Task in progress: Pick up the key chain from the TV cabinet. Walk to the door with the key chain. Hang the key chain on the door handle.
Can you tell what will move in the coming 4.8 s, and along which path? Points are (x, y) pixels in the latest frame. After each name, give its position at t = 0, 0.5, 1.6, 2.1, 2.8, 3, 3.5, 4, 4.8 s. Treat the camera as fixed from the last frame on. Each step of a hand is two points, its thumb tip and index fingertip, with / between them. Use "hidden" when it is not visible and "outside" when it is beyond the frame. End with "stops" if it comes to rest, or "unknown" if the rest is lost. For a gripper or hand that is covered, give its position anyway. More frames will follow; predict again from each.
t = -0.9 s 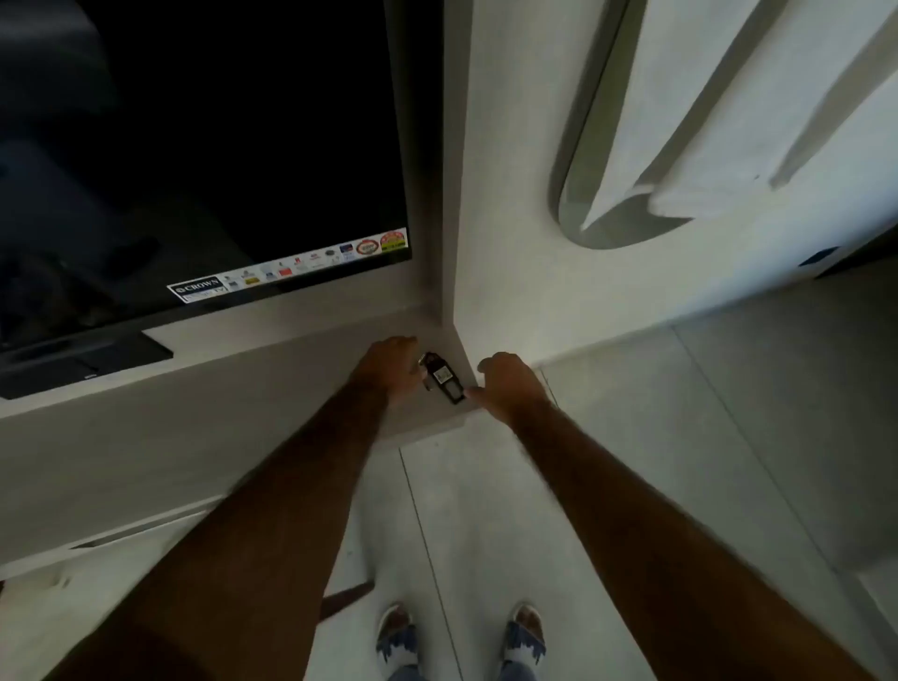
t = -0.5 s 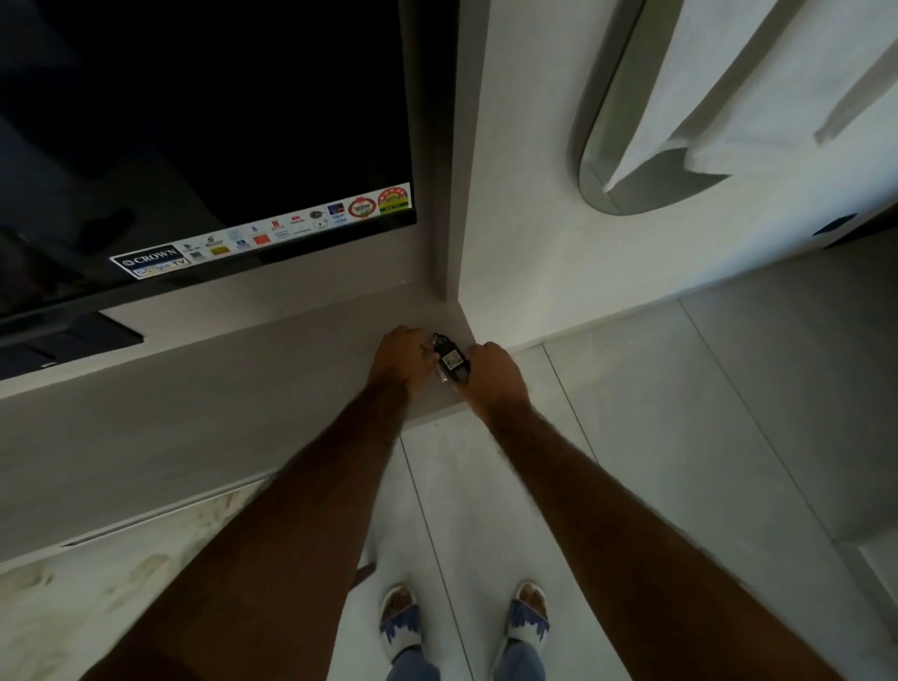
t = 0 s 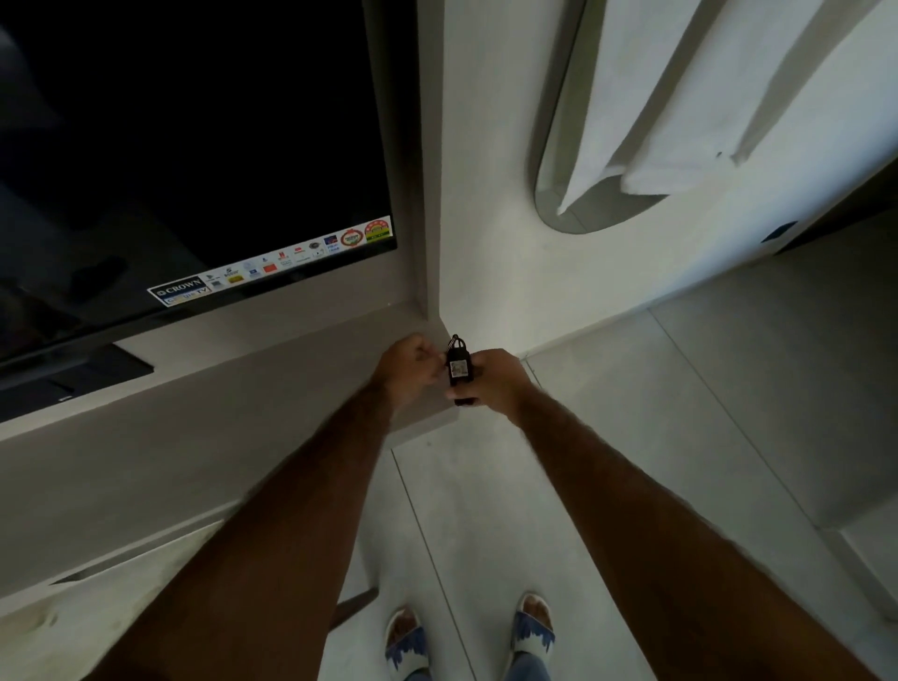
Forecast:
key chain with black tag and keys: (459, 368) (599, 301) outside outside outside outside outside outside outside
left hand: (440, 363)/(437, 361) (547, 281)/(557, 272) outside outside outside outside outside outside outside
right hand: (450, 402)/(458, 383) (600, 314)/(594, 308) outside outside outside outside outside outside outside

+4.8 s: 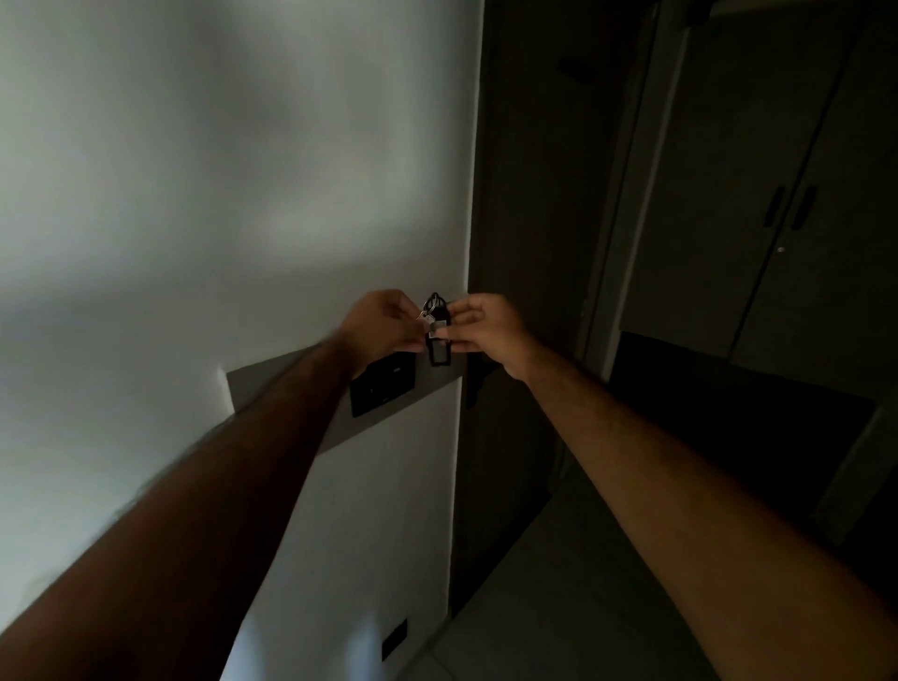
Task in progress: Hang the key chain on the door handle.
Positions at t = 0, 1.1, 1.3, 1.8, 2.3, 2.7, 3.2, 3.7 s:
key chain with black tag and keys: (438, 327) (399, 316) (400, 313) (392, 329) (389, 343) (393, 348) (395, 349) (397, 354)
left hand: (420, 333)/(411, 327) (386, 320)/(382, 313) (387, 306)/(380, 305) (360, 277)/(349, 229) stops
right hand: (439, 339)/(443, 318) (406, 324)/(403, 310) (407, 322)/(401, 307) (404, 339)/(394, 319) (402, 353)/(391, 335) stops

